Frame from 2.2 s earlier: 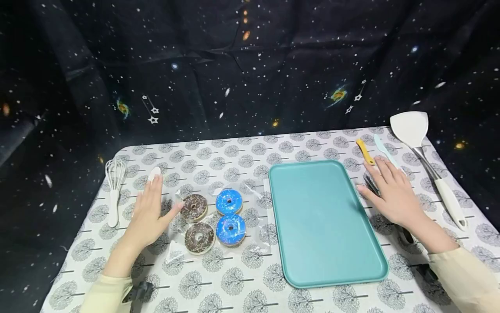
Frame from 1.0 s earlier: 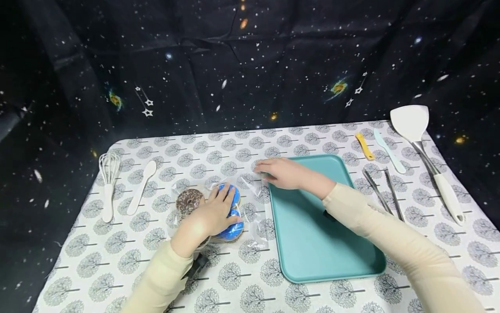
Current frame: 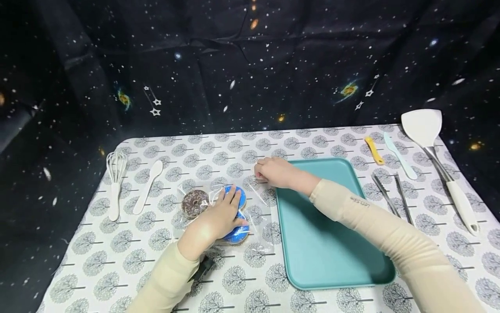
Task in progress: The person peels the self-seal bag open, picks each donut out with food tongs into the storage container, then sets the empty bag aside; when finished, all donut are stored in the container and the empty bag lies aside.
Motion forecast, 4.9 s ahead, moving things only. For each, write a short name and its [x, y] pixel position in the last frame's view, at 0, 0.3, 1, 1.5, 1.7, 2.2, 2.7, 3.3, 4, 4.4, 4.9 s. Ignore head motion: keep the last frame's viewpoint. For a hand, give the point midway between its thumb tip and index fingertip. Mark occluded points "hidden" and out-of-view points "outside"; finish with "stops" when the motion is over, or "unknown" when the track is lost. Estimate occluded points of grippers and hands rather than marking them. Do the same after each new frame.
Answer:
right hand: [257, 179] [266, 178] [254, 190] [268, 191] [263, 196] [265, 204] [263, 218] [258, 229] [281, 228] [300, 228] [327, 231]

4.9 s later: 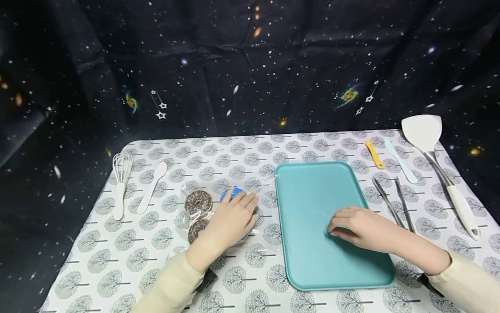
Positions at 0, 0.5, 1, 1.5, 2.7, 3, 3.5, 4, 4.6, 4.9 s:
metal food tongs: [399, 209] [399, 209] [399, 209] [399, 209] [392, 195] [365, 188] [311, 203] [284, 201] [266, 197] [264, 196]
left hand: [255, 204] [245, 208] [256, 212] [255, 211] [255, 204] [255, 205] [253, 204] [251, 200] [251, 197] [252, 194]
right hand: [327, 232] [338, 234] [336, 235] [370, 209] [387, 200] [364, 190] [307, 202] [281, 200] [267, 196] [267, 195]

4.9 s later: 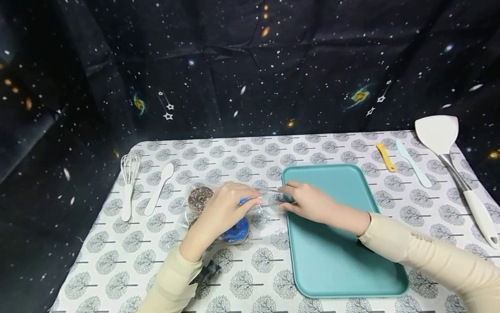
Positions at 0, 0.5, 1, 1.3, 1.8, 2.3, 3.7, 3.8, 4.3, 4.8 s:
metal food tongs: [272, 200] [268, 199] [273, 197] [289, 196] [324, 203] [345, 187] [323, 199] [315, 201] [282, 211] [276, 212]
blue frosted donut: [241, 202] [239, 202] [240, 199] [252, 195] [285, 201] [306, 180] [300, 178] stops
right hand: [274, 198] [272, 200] [278, 198] [292, 198] [329, 204] [347, 192] [321, 199] [314, 201] [286, 208] [279, 208]

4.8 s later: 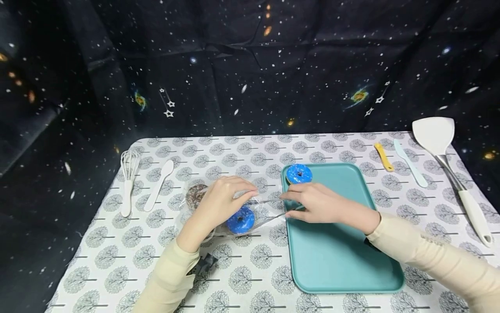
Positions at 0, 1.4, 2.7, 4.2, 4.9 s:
metal food tongs: [276, 209] [281, 208] [377, 179] [331, 202] [292, 201]
blue frosted donut: [241, 220] [245, 216] [342, 173] stops
right hand: [279, 206] [287, 207] [382, 182] [331, 201] [291, 199]

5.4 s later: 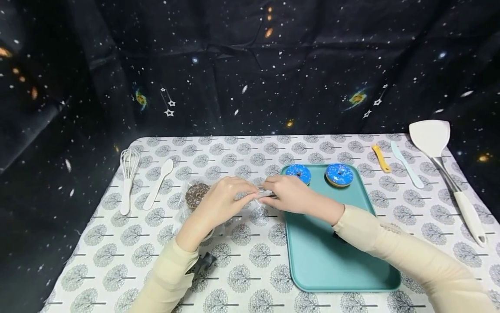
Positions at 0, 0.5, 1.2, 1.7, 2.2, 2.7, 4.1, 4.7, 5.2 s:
metal food tongs: [255, 198] [240, 199] [233, 198] [233, 198] [252, 197] [287, 204] [364, 249] [369, 248] [351, 222]
chocolate sprinkle donut: [198, 197] [198, 197] [198, 197] [198, 197] [211, 194] [250, 201] [317, 250] stops
right hand: [256, 193] [246, 197] [239, 194] [241, 196] [255, 195] [291, 206] [365, 250] [369, 247] [350, 222]

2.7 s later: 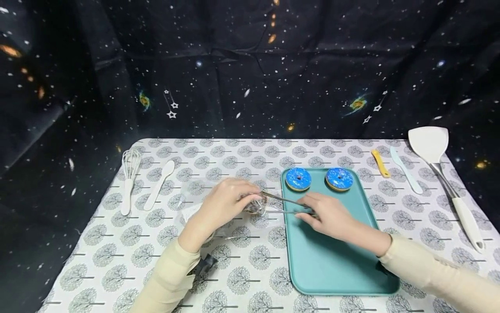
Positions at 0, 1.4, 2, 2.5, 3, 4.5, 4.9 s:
metal food tongs: [287, 206] [363, 252] [368, 252] [351, 225] [316, 205] [251, 212] [239, 215]
chocolate sprinkle donut: [252, 203] [317, 253] stops
right hand: [292, 208] [364, 253] [369, 250] [350, 226] [317, 206] [256, 205] [245, 207]

